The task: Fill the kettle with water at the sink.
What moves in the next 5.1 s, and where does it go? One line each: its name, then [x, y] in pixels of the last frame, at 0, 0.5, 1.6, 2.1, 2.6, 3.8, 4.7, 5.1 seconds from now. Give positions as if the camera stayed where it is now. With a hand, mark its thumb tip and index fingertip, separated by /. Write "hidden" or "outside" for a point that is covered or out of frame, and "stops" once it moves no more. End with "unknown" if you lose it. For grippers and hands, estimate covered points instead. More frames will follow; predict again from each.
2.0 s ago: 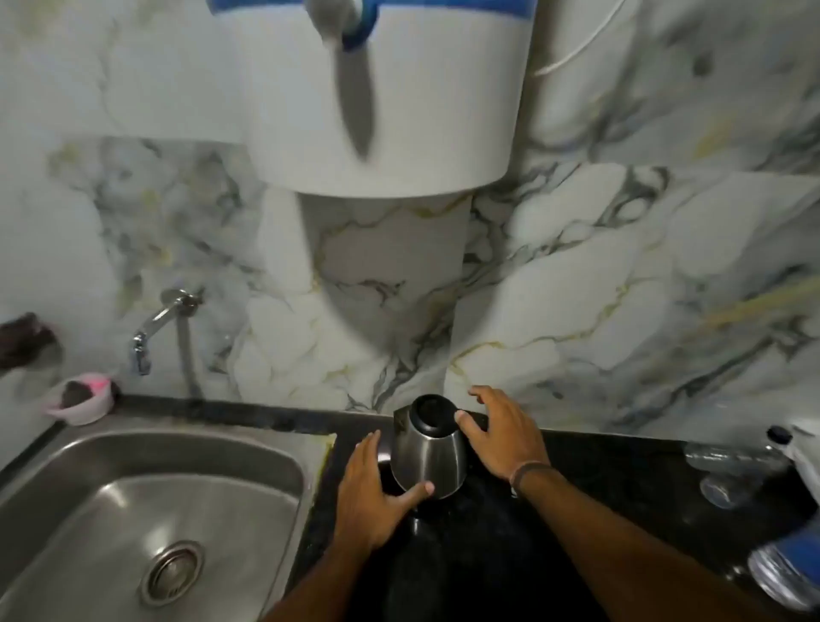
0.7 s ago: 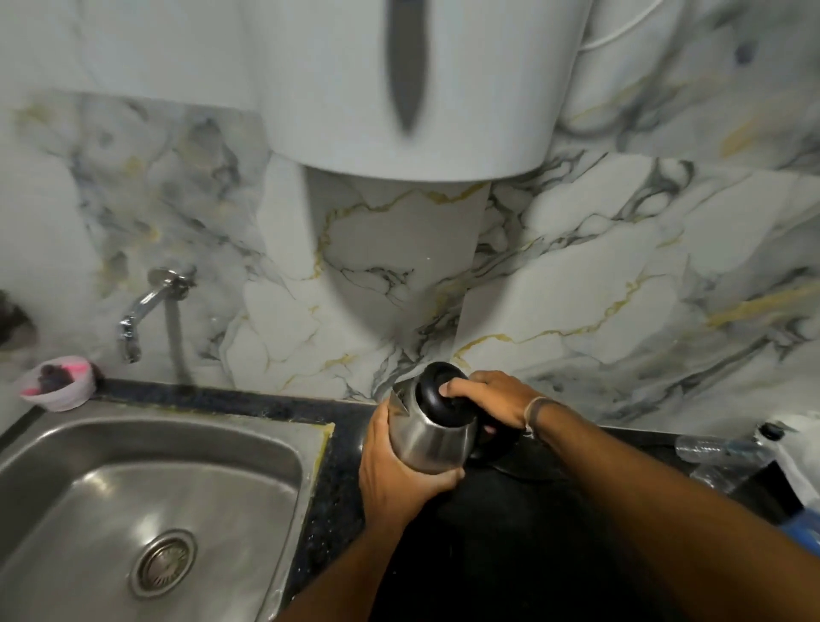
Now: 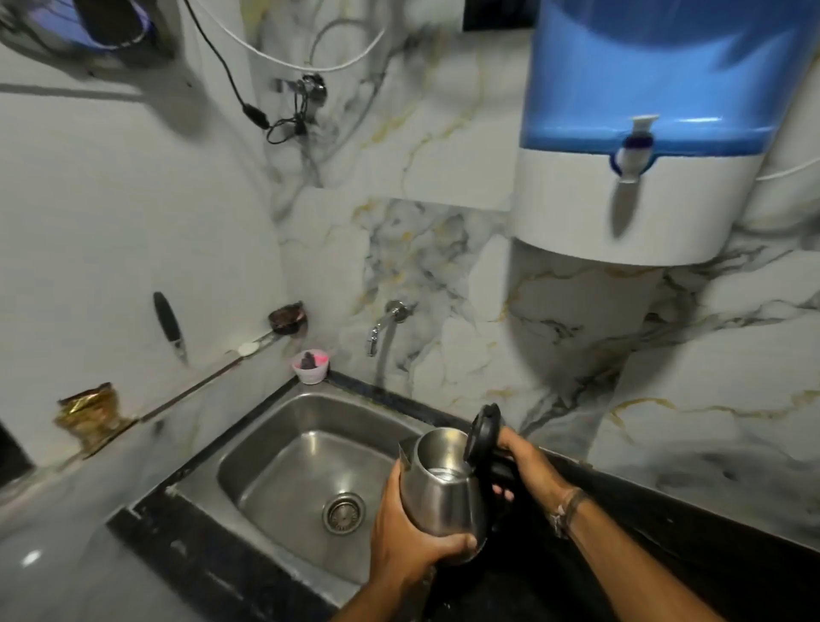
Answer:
steel electric kettle with black lid: [445, 487] [363, 426] [354, 391] [355, 393] [357, 398] stops
left hand: [472, 551]/[424, 453] [338, 395]/[341, 393] [379, 349]/[364, 352] [378, 349]/[365, 355] [378, 350]/[366, 351] stops
right hand: [486, 432]/[472, 461] [394, 379]/[388, 402] [379, 352]/[376, 375] [382, 353]/[376, 376] [384, 354]/[385, 382] stops

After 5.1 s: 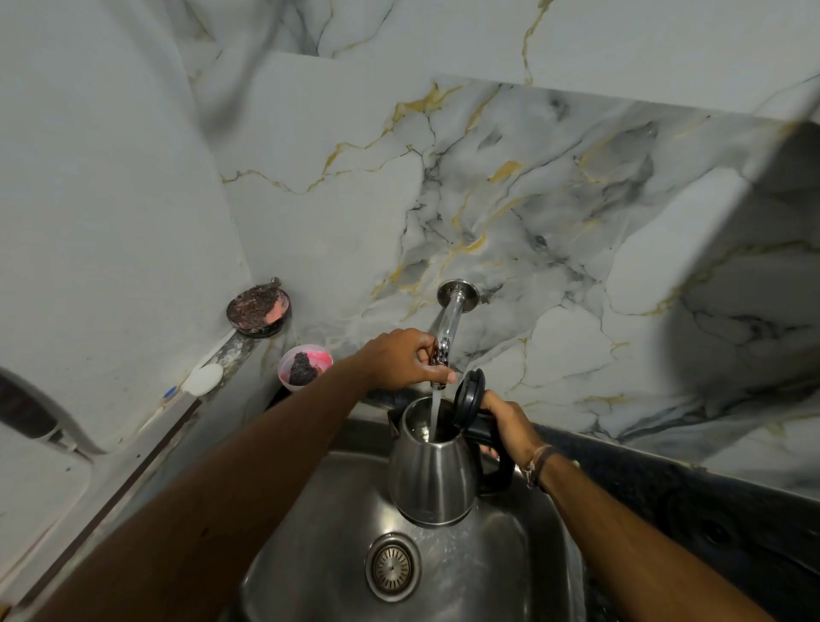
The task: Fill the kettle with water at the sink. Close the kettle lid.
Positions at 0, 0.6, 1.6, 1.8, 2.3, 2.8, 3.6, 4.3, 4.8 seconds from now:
steel electric kettle with black lid: [434, 464] [434, 465] [436, 469] [436, 468] [436, 463] [444, 466] [635, 548] outside [818, 542]
left hand: [457, 379]/[431, 372] [456, 378]/[432, 370] [457, 378]/[430, 370] [456, 378]/[429, 369] [466, 365]/[423, 363] [427, 377]/[412, 364] outside/[588, 493] outside/[770, 493] outside/[751, 493]
right hand: [472, 394]/[462, 426] [473, 394]/[462, 427] [473, 395]/[461, 429] [474, 394]/[461, 427] [474, 392]/[460, 423] [488, 399]/[471, 426] [710, 485]/[660, 500] outside outside

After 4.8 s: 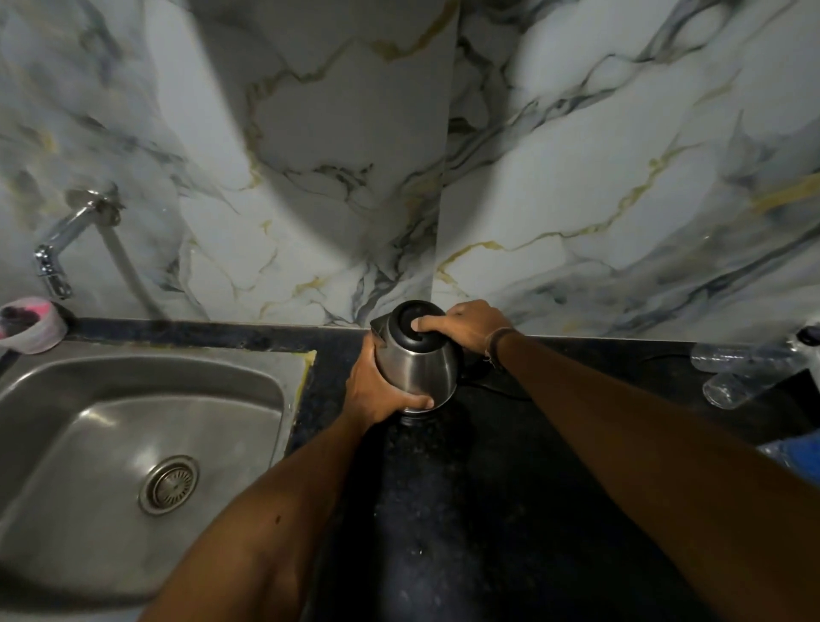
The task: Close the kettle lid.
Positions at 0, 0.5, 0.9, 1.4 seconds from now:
right hand: [406, 320]/[440, 342] [411, 328]/[443, 347] [412, 326]/[437, 339] [412, 318]/[441, 310]

